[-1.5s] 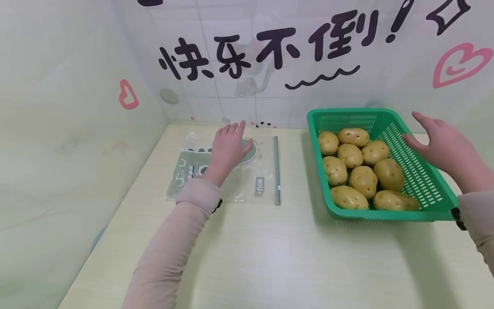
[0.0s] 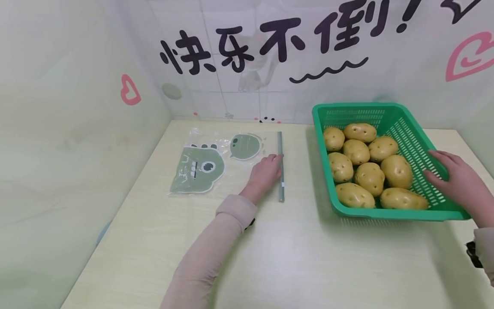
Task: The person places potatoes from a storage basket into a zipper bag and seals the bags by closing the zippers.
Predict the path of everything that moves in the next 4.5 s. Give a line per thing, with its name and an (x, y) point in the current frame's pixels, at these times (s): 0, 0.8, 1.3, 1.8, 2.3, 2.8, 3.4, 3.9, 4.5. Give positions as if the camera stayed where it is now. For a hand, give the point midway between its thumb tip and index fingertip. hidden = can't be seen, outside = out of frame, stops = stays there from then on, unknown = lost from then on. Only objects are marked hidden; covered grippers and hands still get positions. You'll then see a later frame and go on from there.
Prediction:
clear zipper bag with green cartoon print: (229, 163) (230, 162) (230, 161) (229, 159) (231, 155) (235, 153) (236, 154) (234, 152) (235, 149)
left hand: (274, 161) (281, 168) (278, 169) (271, 167) (268, 160) (266, 156) (262, 149) (256, 147) (250, 140)

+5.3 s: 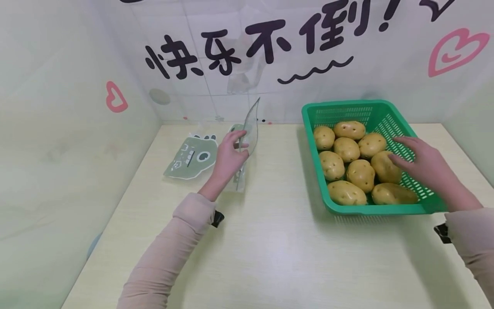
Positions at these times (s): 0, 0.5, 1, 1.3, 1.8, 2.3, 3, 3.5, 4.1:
clear zipper bag with green cartoon print: (217, 153) (218, 152) (219, 152) (218, 151) (219, 151) (228, 149) (236, 148) (239, 142) (242, 146)
left hand: (240, 141) (242, 141) (244, 140) (243, 138) (246, 139) (244, 137) (229, 132) (220, 126) (215, 116)
right hand: (381, 146) (332, 138) (295, 135) (274, 137) (255, 136) (259, 142) (265, 138) (271, 131) (273, 124)

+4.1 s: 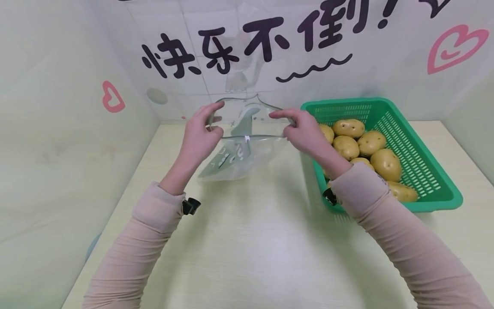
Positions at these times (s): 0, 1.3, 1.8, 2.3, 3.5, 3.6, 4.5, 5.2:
clear zipper bag with green cartoon print: (241, 146) (239, 150) (239, 154) (239, 146) (238, 143) (237, 143) (228, 146) (228, 146)
left hand: (213, 116) (214, 122) (209, 127) (206, 119) (211, 113) stops
right hand: (272, 123) (275, 128) (278, 134) (279, 122) (271, 116) (271, 117) (269, 121) (297, 114)

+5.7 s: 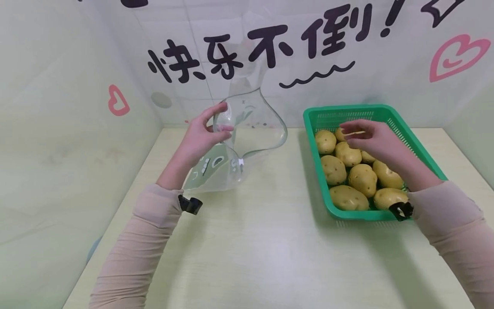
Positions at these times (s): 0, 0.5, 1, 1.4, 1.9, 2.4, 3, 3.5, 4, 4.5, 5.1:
long yellow potato: (390, 199) (390, 199) (390, 199) (390, 199) (390, 199) (391, 198) (391, 197) (393, 192) (393, 173) (383, 151) (363, 128)
right hand: (334, 134) (358, 146) (374, 169) (378, 185) (380, 192) (380, 195) (381, 196) (381, 190) (379, 170) (371, 149) (353, 124)

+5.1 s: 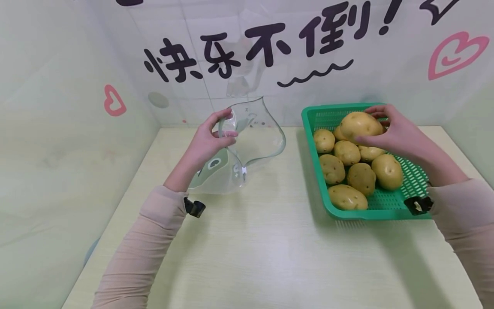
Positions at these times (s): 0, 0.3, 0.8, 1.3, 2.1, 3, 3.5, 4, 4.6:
long yellow potato: (362, 128) (349, 120) (320, 113) (291, 120) (272, 130) (264, 152) (238, 173) stops
right hand: (352, 123) (338, 117) (309, 112) (281, 118) (262, 128) (263, 128) (276, 128) (315, 124) (354, 132)

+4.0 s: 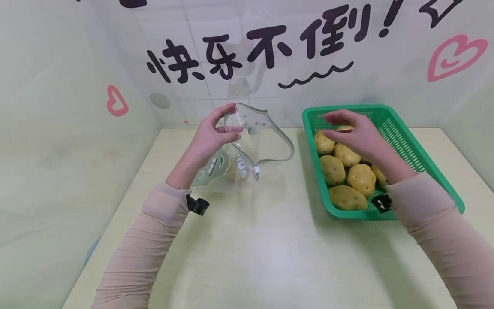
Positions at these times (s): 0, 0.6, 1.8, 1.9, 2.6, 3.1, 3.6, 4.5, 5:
right hand: (315, 125) (354, 133) (376, 158) (376, 158) (375, 162) (378, 165) (377, 168) stops

